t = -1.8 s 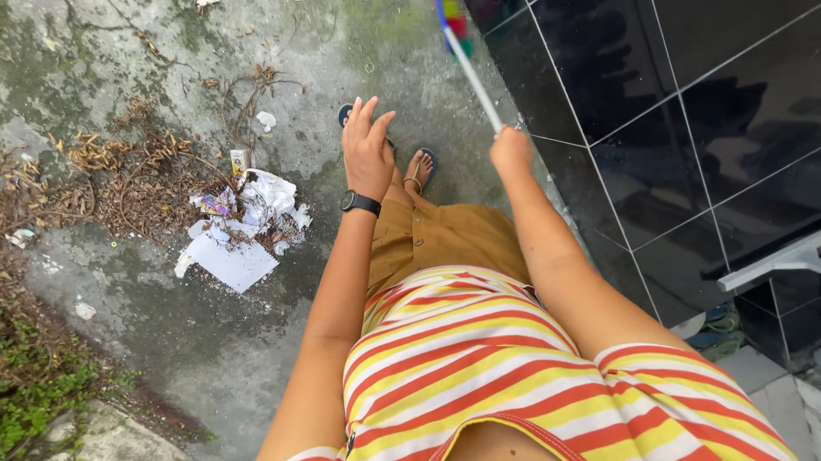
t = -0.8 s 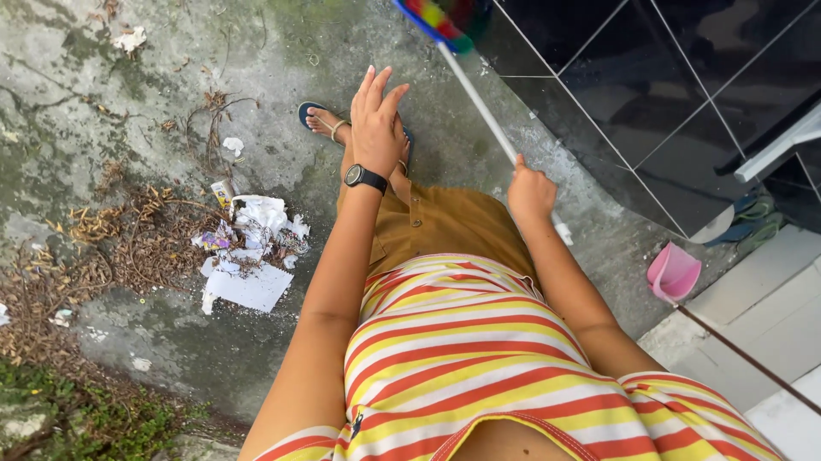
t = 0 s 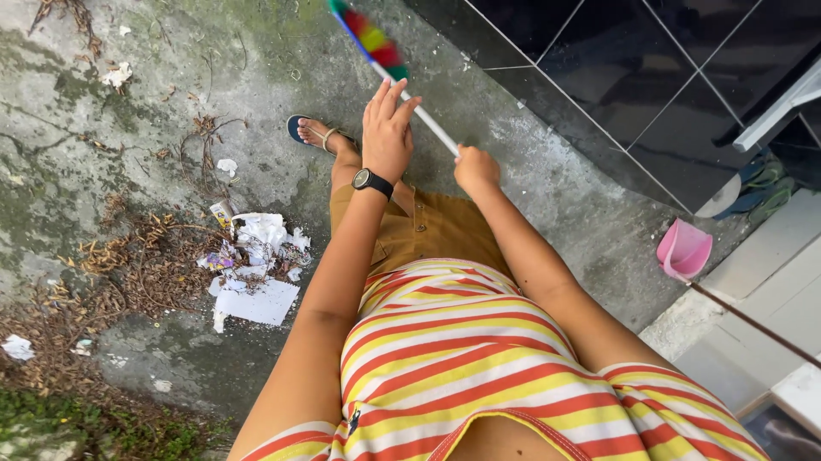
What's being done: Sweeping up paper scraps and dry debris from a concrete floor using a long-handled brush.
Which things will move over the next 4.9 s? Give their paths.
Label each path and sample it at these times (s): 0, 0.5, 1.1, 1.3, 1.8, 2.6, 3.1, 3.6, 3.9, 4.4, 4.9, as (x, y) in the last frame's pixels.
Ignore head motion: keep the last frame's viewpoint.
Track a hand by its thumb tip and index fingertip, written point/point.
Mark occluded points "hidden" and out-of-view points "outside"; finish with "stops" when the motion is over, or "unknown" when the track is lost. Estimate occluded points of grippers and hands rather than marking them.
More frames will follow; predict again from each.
rainbow broom with grey handle: (414, 106) (353, 45) (250, 6) (230, 33) (174, 66) outside outside outside (274, 5) outside (159, 141)
left hand: (401, 125)/(417, 101) (330, 125)/(337, 99) (215, 128)/(209, 100) (174, 134)/(165, 108) (138, 115)/(126, 88) (169, 27)/(160, 3) (161, 29)/outside (142, 23)/outside (172, 22)/outside (174, 36)/(169, 12) (136, 101)/(124, 70)
right hand: (459, 158)/(459, 147) (416, 111)/(419, 104) (331, 50)/(336, 41) (311, 68)/(314, 66) (271, 85)/(268, 72) (365, 36)/(364, 21) (356, 48)/(358, 37) (346, 45)/(345, 31) (350, 53)/(354, 42) (356, 49)/(360, 37) (243, 122)/(240, 110)

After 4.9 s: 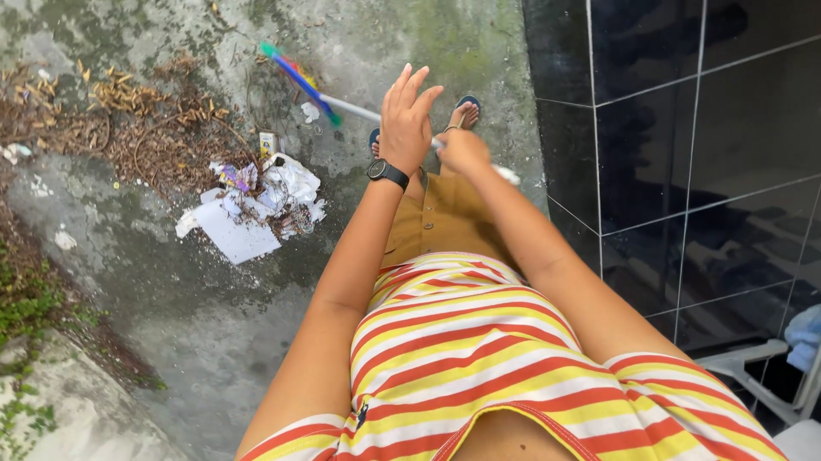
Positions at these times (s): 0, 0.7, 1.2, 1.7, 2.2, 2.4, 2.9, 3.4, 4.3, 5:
rainbow broom with grey handle: (363, 113) (310, 134) (275, 111) (408, 24) (520, 1) outside outside outside outside outside
left hand: (420, 110)/(437, 90) (323, 144)/(326, 118) (292, 120)/(287, 96) (330, 78)/(336, 50) outside outside outside outside outside outside
right hand: (438, 153)/(438, 139) (412, 149)/(409, 144) (422, 139)/(418, 121) (506, 114)/(510, 94) (561, 64)/(564, 57) (576, 51)/(578, 36) (588, 36)/(587, 28) (571, 10)/(570, 4) outside outside

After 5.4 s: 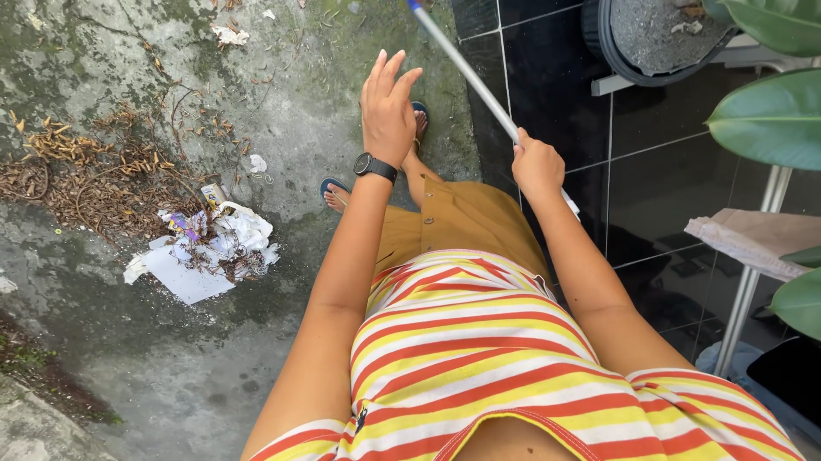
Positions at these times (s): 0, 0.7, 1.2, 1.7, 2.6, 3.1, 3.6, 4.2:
rainbow broom with grey handle: (466, 70) (453, 106) (454, 108) (447, 112) (359, 76) outside (270, 26) outside
left hand: (402, 98)/(416, 72) (417, 118)/(435, 95) (427, 118)/(448, 97) (431, 123)/(451, 104) (385, 120)/(382, 97) (360, 96)/(365, 69) (290, 65)/(288, 35) outside
right hand: (515, 148)/(517, 131) (502, 180)/(507, 166) (498, 179)/(501, 166) (483, 171)/(484, 172) (426, 125)/(425, 116) (472, 59)/(475, 46) (366, 43)/(360, 34) outside

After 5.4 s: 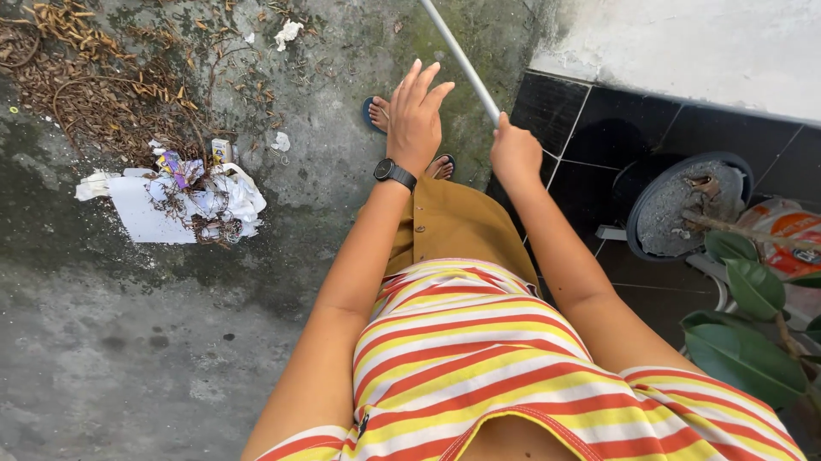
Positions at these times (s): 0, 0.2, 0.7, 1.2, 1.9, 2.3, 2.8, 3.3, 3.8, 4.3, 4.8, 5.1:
rainbow broom with grey handle: (458, 54) (406, 71) (513, 91) (541, 98) (569, 103) (566, 104) (561, 85) (509, 73) (478, 51) (526, 86) (534, 96) (484, 123)
left hand: (435, 103)/(448, 84) (435, 118)/(450, 98) (458, 131)/(476, 115) (481, 134)/(503, 118) (493, 119)/(517, 103) (490, 116)/(516, 99) (493, 113)/(517, 97) (495, 103)/(515, 87) (472, 91)/(490, 74) (483, 92)/(503, 76) (497, 111)/(518, 97) (502, 117)/(524, 105)
right hand: (497, 133)/(502, 117) (466, 151)/(469, 146) (535, 166)/(539, 151) (561, 168)/(565, 156) (569, 162)/(576, 151) (565, 176)/(570, 167) (565, 162)/(570, 151) (554, 159)/(561, 147) (507, 119)/(508, 111) (541, 161)/(540, 163) (548, 178)/(552, 168) (511, 186)/(512, 178)

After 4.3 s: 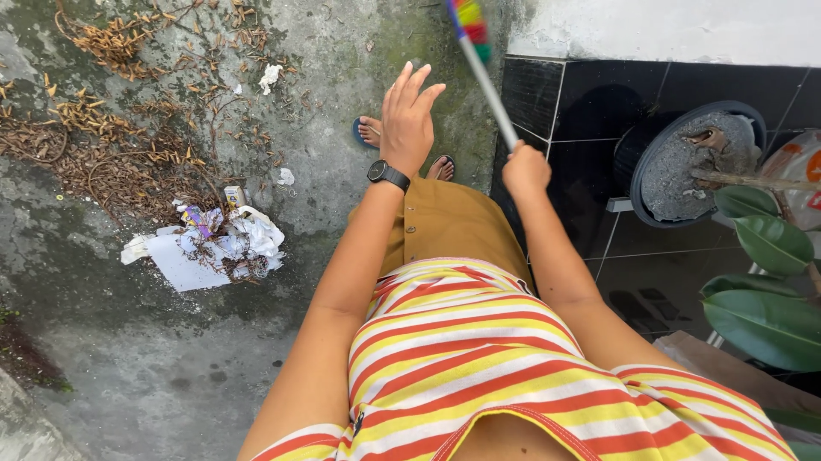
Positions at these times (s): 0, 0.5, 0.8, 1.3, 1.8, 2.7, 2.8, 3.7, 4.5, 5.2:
rainbow broom with grey handle: (485, 81) (491, 91) (452, 125) (497, 113) (370, 131) (404, 254) (397, 272) (343, 372) (259, 370) (225, 355)
left hand: (425, 105)/(439, 87) (444, 119)/(460, 103) (450, 124)/(468, 108) (456, 152)/(474, 134) (438, 190)/(449, 174) (366, 315)/(367, 304) (359, 338)/(357, 327) outside outside (225, 451)/(208, 456)
right hand: (515, 151)/(517, 153) (522, 168)/(526, 156) (491, 181)/(492, 172) (519, 187)/(524, 174) (469, 200)/(464, 185) (452, 273)/(450, 254) (447, 287)/(445, 268) (392, 359)/(383, 346) (274, 346)/(271, 338) (264, 338)/(257, 327)

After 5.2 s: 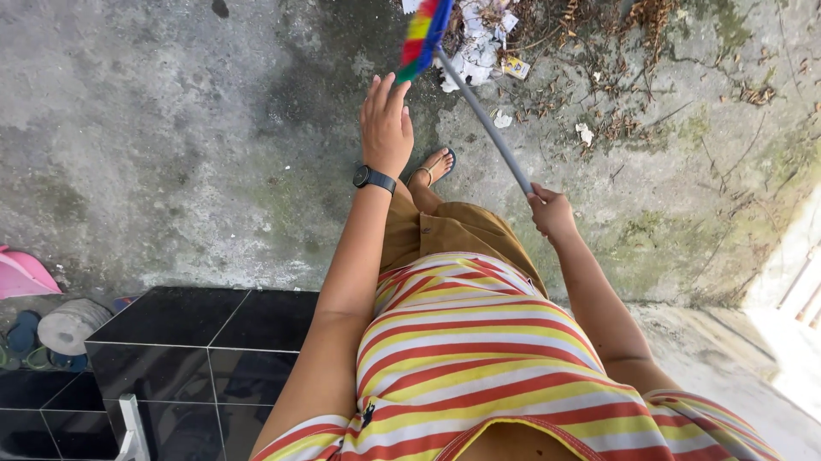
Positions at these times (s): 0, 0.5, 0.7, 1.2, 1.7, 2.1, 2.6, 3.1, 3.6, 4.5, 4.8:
rainbow broom with grey handle: (475, 105) (515, 132) (540, 135) (471, 142) (445, 153) (462, 176) (411, 190) (393, 134) (366, 118) (322, 51) outside
left hand: (404, 109)/(405, 82) (400, 93)/(408, 66) (404, 104)/(412, 80) (412, 120)/(423, 96) (410, 128)/(420, 108) (418, 133)/(431, 113) (416, 133)/(431, 113) (363, 123)/(371, 99) (331, 121)/(336, 98) (292, 48)/(296, 18) outside
right hand: (530, 191)/(535, 180) (549, 203)/(550, 200) (550, 210)/(551, 206) (488, 230)/(488, 224) (457, 224)/(453, 233) (469, 247)/(464, 248) (428, 243)/(423, 243) (436, 195)/(438, 187) (424, 188)/(428, 177) (379, 95)/(380, 85) (476, 68)/(480, 64)

